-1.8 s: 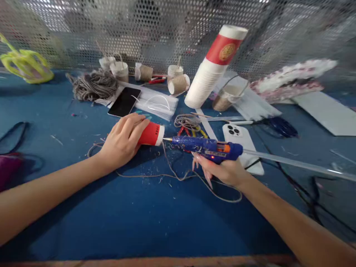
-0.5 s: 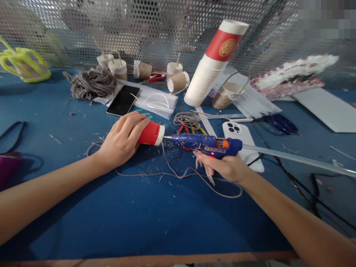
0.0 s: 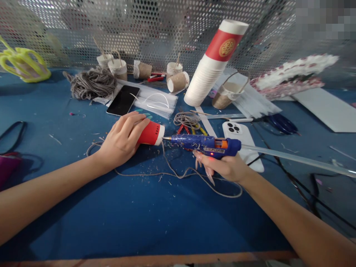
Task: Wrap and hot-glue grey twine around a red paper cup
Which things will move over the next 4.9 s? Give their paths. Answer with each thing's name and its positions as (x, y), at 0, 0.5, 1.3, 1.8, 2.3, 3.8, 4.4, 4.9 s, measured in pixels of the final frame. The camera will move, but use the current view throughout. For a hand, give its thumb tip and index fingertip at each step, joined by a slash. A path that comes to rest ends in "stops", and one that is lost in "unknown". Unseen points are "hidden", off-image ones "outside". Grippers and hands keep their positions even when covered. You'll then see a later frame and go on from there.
right hand: (195, 154)/(210, 170) (196, 158)/(201, 168) unknown

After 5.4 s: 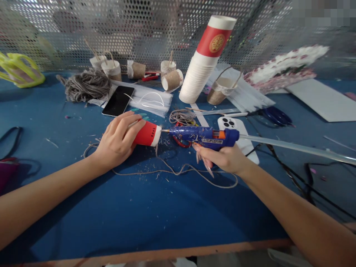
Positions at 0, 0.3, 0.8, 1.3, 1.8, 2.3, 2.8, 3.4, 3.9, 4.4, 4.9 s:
red paper cup: (145, 133) (144, 134) (144, 133) (144, 133) (145, 134) (146, 135) (146, 135) (142, 130) (139, 126) (140, 125) (142, 129)
blue hot glue gun: (205, 136) (205, 138) (202, 141) (203, 141) (206, 137) (208, 136) (211, 136) (198, 124) (198, 136) stops
left hand: (133, 134)/(146, 120) (135, 133)/(147, 119) (135, 133)/(146, 119) (134, 133)/(146, 118) (135, 133)/(146, 118) (136, 134)/(147, 121) (135, 135)/(147, 121) (131, 133)/(145, 116) (133, 132)/(137, 110) (132, 131)/(136, 113) (136, 132)/(141, 115)
right hand: (194, 146)/(211, 163) (192, 148)/(202, 159) (193, 154)/(203, 164) (193, 152)/(210, 166) (194, 148)/(210, 161) (195, 146)/(213, 162) (195, 145)/(207, 159) (188, 138)/(203, 119) (162, 138)/(166, 134) (146, 120)/(173, 131) (155, 96)/(168, 114)

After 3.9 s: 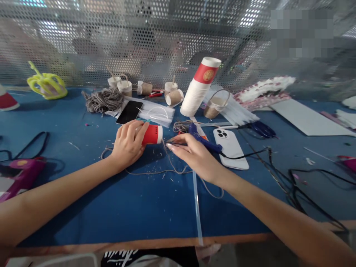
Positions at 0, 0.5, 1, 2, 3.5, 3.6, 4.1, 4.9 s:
left hand: (143, 139)/(150, 121) (142, 138)/(148, 124) (145, 139)/(152, 125) (147, 141)/(155, 126) (146, 140)/(155, 127) (146, 140)/(155, 128) (145, 140)/(153, 128) (147, 140)/(152, 131)
right hand: (171, 143)/(172, 141) (159, 129)/(179, 138) (166, 113)/(175, 125) (169, 112)/(170, 120) (170, 121)/(166, 119) (170, 122)/(166, 119) (170, 123)/(165, 120) (167, 130)/(165, 124)

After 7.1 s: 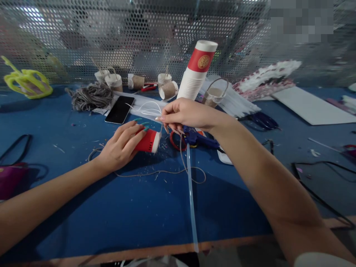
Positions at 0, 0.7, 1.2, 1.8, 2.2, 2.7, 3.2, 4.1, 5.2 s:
red paper cup: (145, 141) (145, 145) (146, 146) (145, 144) (146, 146) (147, 147) (144, 143) (142, 147) (146, 149)
left hand: (140, 143)/(148, 129) (140, 146)/(150, 135) (139, 146)/(150, 138) (139, 145)/(148, 134) (141, 147)/(150, 139) (141, 146)/(151, 138) (139, 144)/(146, 138) (133, 145)/(142, 147) (140, 149)/(147, 146)
right hand: (155, 122)/(168, 127) (149, 126)/(162, 130) (151, 126)/(162, 131) (154, 125)/(166, 128) (153, 127)/(163, 131) (149, 126)/(161, 131) (150, 128)/(163, 131) (150, 127)/(152, 125) (153, 110)/(157, 109)

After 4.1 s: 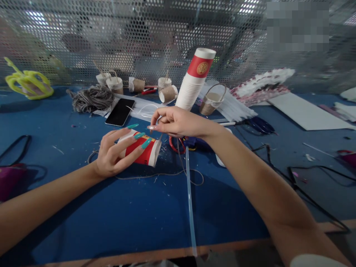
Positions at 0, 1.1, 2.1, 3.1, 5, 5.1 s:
red paper cup: (142, 149) (146, 152) (144, 146) (145, 141) stops
blue hot glue gun: (194, 142) (194, 142) (194, 142) hidden (228, 120) (226, 121)
long strand of grey twine: (174, 174) (174, 174) (164, 175) stops
small bundle of grey twine: hidden hidden (173, 125) (173, 125) (113, 110) (109, 112)
left hand: (133, 148)/(142, 150) (139, 151)/(147, 148) (141, 149)/(147, 136) (136, 143)/(148, 132) (113, 101)/(103, 104) unknown
right hand: (150, 130)/(152, 128) (153, 114)/(157, 112) (210, 153)/(208, 143) unknown

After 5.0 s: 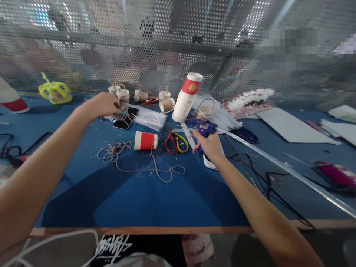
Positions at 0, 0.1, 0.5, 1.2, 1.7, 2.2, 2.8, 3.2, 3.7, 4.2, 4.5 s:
blue hot glue gun: (204, 128) (203, 128) (194, 131) (182, 146) (181, 150) stops
small bundle of grey twine: (121, 116) (118, 117) (109, 122) stops
right hand: (193, 132)/(195, 136) (191, 132)/(195, 136) (182, 136)/(188, 140) (175, 156)/(175, 155) (174, 157)/(180, 159) (174, 156)/(181, 160) (177, 158)/(183, 160) (178, 158)/(184, 160) (178, 161)/(185, 161) (179, 158)/(184, 159) (179, 158)/(184, 159)

